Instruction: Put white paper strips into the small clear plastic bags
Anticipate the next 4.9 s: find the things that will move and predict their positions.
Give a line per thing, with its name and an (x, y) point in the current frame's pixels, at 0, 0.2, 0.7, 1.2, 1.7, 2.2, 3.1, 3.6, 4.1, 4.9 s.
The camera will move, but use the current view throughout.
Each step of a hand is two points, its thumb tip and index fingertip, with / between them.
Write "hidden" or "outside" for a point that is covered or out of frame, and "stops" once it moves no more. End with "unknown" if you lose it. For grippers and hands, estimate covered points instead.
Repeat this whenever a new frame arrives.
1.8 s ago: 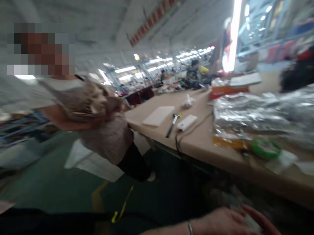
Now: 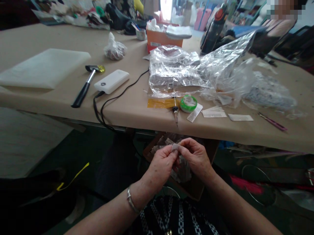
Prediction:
white paper strip bundle: (175, 149) (175, 148) (176, 136) (176, 131) (177, 131) (177, 130) (170, 140) hidden hidden hidden
white paper strip: (195, 112) (195, 112) (195, 112) (195, 112) (195, 112) (195, 112) (194, 112) (196, 118) (188, 147) (192, 150)
left hand: (182, 150)/(181, 158) (180, 148)/(181, 156) (175, 134)/(176, 136) (175, 128)/(177, 133) (175, 128)/(177, 132) (175, 126)/(177, 131) (175, 145)/(178, 146) (190, 140)/(192, 145) (195, 138)/(197, 138) (198, 142)/(201, 140)
right hand: (179, 147)/(180, 149) (178, 145)/(178, 147) (178, 134)/(179, 137) (180, 129)/(179, 132) (180, 128)/(180, 131) (180, 128)/(180, 130) (197, 118)/(197, 116) (201, 129)/(195, 128) (205, 127)/(209, 115) (199, 155)/(196, 156)

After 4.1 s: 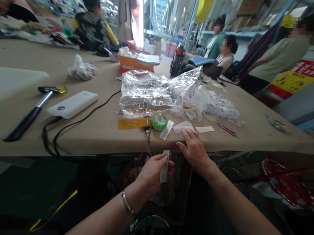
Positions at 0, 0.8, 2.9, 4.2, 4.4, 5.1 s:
white paper strip: (165, 166) (167, 170) (162, 169) (155, 185) (156, 186) (151, 194)
left hand: (169, 157)/(171, 156) (171, 161)/(173, 159) (172, 171)/(168, 168) (161, 171)/(162, 171) (161, 172)/(165, 175) (164, 177)/(165, 181)
right hand: (177, 145)/(178, 132) (172, 175)/(169, 177) (164, 185)/(163, 183) (160, 204)/(154, 195) (164, 177)/(164, 171) (155, 177)/(150, 169)

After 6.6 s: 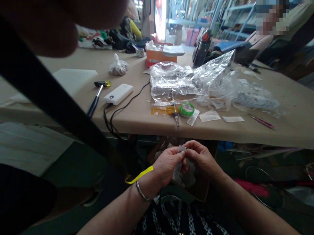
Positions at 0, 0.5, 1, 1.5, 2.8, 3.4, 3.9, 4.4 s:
white paper strip: (179, 164) (179, 145) (179, 137) (179, 134) (167, 158) hidden hidden hidden
left hand: (190, 153)/(187, 159) (184, 145)/(185, 151) (178, 134)/(180, 138) (177, 131)/(179, 135) (169, 157)/(172, 159) (169, 161)/(173, 163) (169, 167)/(173, 167) (165, 169)/(169, 170)
right hand: (185, 151)/(184, 149) (182, 142)/(181, 144) (181, 134)/(180, 137) (181, 131)/(180, 133) (198, 135)/(193, 133) (195, 125)/(193, 121) unknown

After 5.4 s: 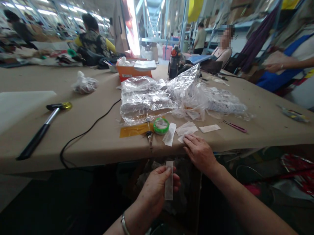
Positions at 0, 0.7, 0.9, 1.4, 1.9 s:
white paper strip: (187, 135) (171, 189) (171, 194) (169, 187) (172, 186)
white paper strip: (210, 129) (210, 129) (210, 129) (210, 128) (197, 149)
left hand: (173, 168)/(176, 170) (175, 170)/(174, 174) (177, 173)/(178, 175) (173, 173)/(174, 173) (174, 172)/(177, 171)
right hand: (185, 146)/(182, 139) (177, 196)/(172, 197) (177, 202)/(172, 203) (199, 144)/(205, 130) (199, 160)/(195, 159)

